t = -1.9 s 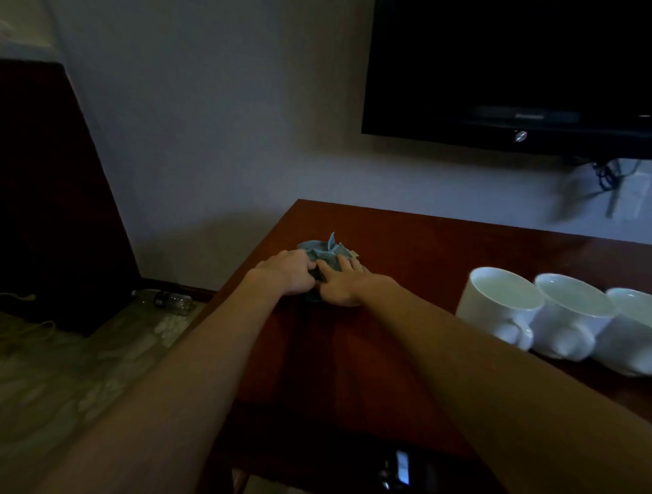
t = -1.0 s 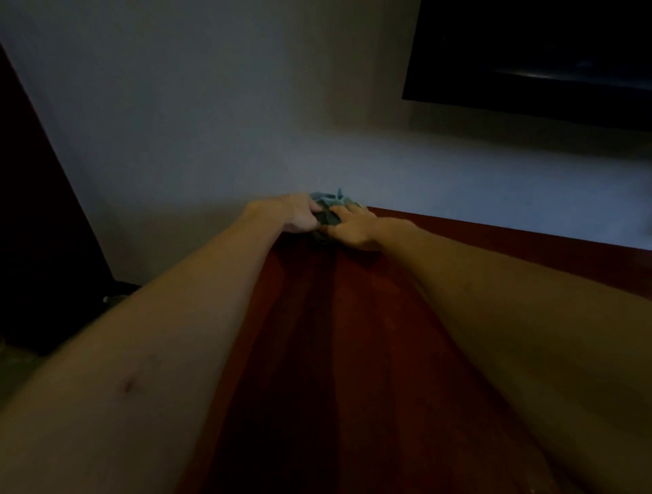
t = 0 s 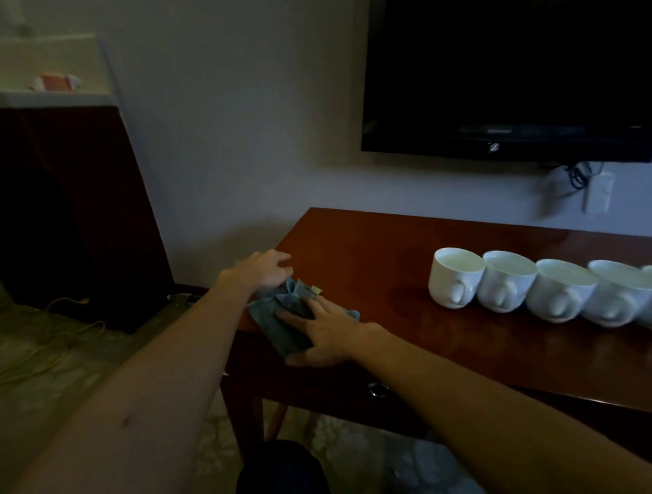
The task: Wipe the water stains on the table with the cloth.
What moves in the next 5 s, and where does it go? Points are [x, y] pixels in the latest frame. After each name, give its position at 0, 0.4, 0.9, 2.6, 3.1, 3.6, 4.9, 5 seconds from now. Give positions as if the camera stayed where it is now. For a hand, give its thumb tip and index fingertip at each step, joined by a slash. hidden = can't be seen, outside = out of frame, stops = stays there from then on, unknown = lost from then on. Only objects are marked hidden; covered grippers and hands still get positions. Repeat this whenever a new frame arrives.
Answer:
blue-gray cloth: [286, 314] [294, 282] [350, 239] hidden hidden [606, 254] [631, 247] [640, 243]
left hand: [292, 267]/[289, 256] [314, 240]/[303, 233] [366, 209]/[354, 206] [454, 218]/[441, 212] [532, 220]/[515, 212] [622, 224]/[610, 214] [622, 241]/[617, 232] [628, 235]/[621, 225]
right hand: [286, 348]/[278, 310] [291, 297]/[292, 275] [348, 242]/[350, 232] unknown

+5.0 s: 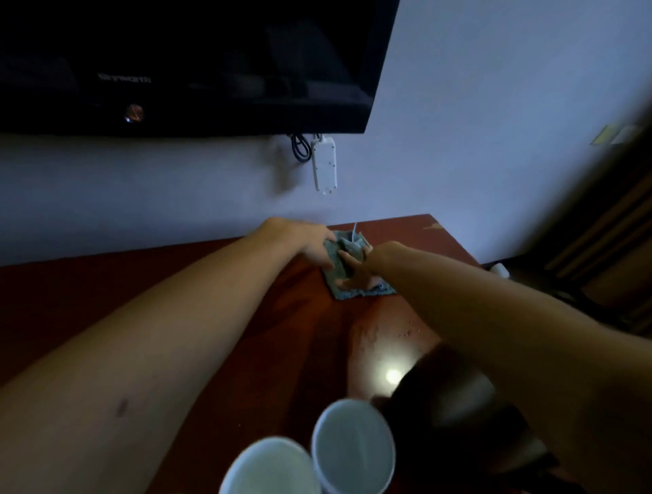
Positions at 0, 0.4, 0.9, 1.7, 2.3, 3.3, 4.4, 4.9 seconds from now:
blue-gray cloth: [351, 263] [380, 250] [398, 309] [580, 453] [594, 422] outside outside [558, 417]
left hand: [333, 269]/[332, 239] [377, 258]/[371, 234] [425, 263]/[410, 238] [632, 389]/[610, 359] [618, 386]/[593, 353] outside outside [517, 493]/[520, 448]
right hand: [339, 286]/[339, 247] [387, 280]/[370, 245] [437, 346]/[399, 309] outside/[580, 439] [593, 474]/[584, 410] outside outside [548, 478]/[563, 418]

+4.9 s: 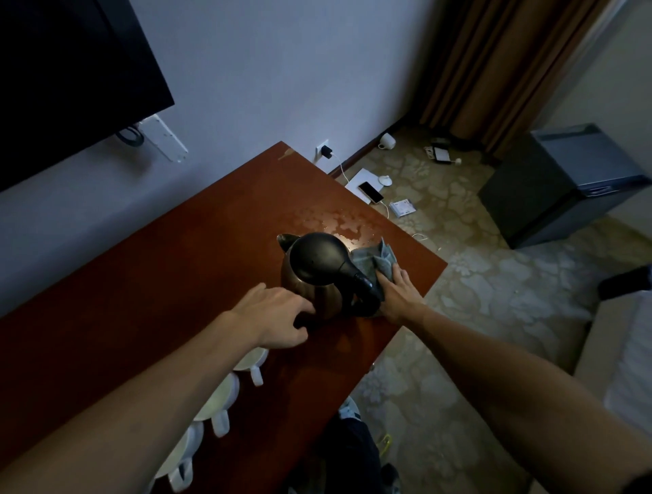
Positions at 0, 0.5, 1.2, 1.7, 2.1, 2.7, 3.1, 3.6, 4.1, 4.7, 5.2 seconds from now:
blue-gray cloth: [373, 265] [367, 252] [366, 246] [379, 253] [379, 253] [379, 253] [379, 253] [376, 256] [323, 216] [363, 280] [349, 231]
steel kettle with black handle: [322, 273] [322, 273] [322, 273] [323, 283] [318, 278] [271, 255] [252, 244] stops
left hand: [310, 327]/[322, 303] [332, 338]/[348, 304] [355, 278]/[360, 229] [314, 301]/[305, 219] [305, 314]/[290, 227] [269, 279]/[238, 208] [267, 260]/[251, 206] [353, 304]/[351, 282] [323, 292]/[317, 272] [320, 310]/[316, 281] [293, 302]/[285, 275]
right hand: [368, 300]/[377, 264] [360, 289]/[371, 252] [354, 263]/[369, 240] [343, 288]/[347, 257] [336, 301]/[343, 249] [289, 261]/[280, 220] [287, 257]/[288, 204] [359, 274]/[370, 248] [315, 238]/[312, 216] [352, 307]/[354, 278] [336, 254]/[338, 231]

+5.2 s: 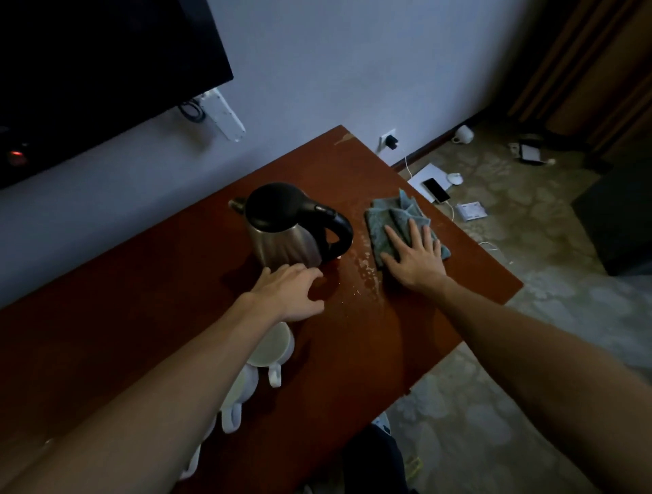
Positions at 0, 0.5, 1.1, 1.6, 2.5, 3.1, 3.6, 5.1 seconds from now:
blue-gray cloth: [401, 229] [359, 340] [391, 297] [419, 275] [411, 309] [399, 224] [365, 311] [356, 390]
left hand: [325, 301]/[321, 270] [325, 342]/[328, 306] [365, 338]/[366, 303] [369, 340]/[369, 300] [349, 338]/[348, 306] [357, 316]/[351, 287] [340, 325]/[340, 295] [318, 464]/[321, 412]
right hand: [382, 254]/[389, 228] [342, 376]/[346, 335] [382, 328]/[386, 291] [395, 310]/[404, 272] [446, 305]/[447, 306] [380, 234]/[384, 213] [358, 327]/[349, 296] [327, 402]/[322, 358]

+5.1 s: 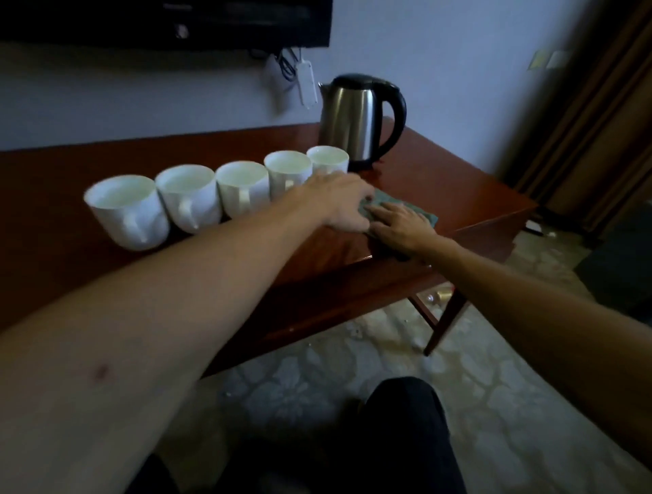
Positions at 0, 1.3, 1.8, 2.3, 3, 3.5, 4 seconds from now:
blue-gray cloth: [397, 213] [49, 360] outside [81, 322] [379, 233] [426, 188] [434, 166]
left hand: [367, 220]/[373, 193] [25, 317]/[32, 261] outside [60, 303]/[59, 269] [358, 259]/[367, 225] [408, 206]/[409, 184] [428, 174]/[419, 162]
right hand: [368, 224]/[366, 207] outside outside [52, 339]/[45, 303] [357, 238]/[356, 219] [412, 192]/[410, 179] [418, 166]/[416, 158]

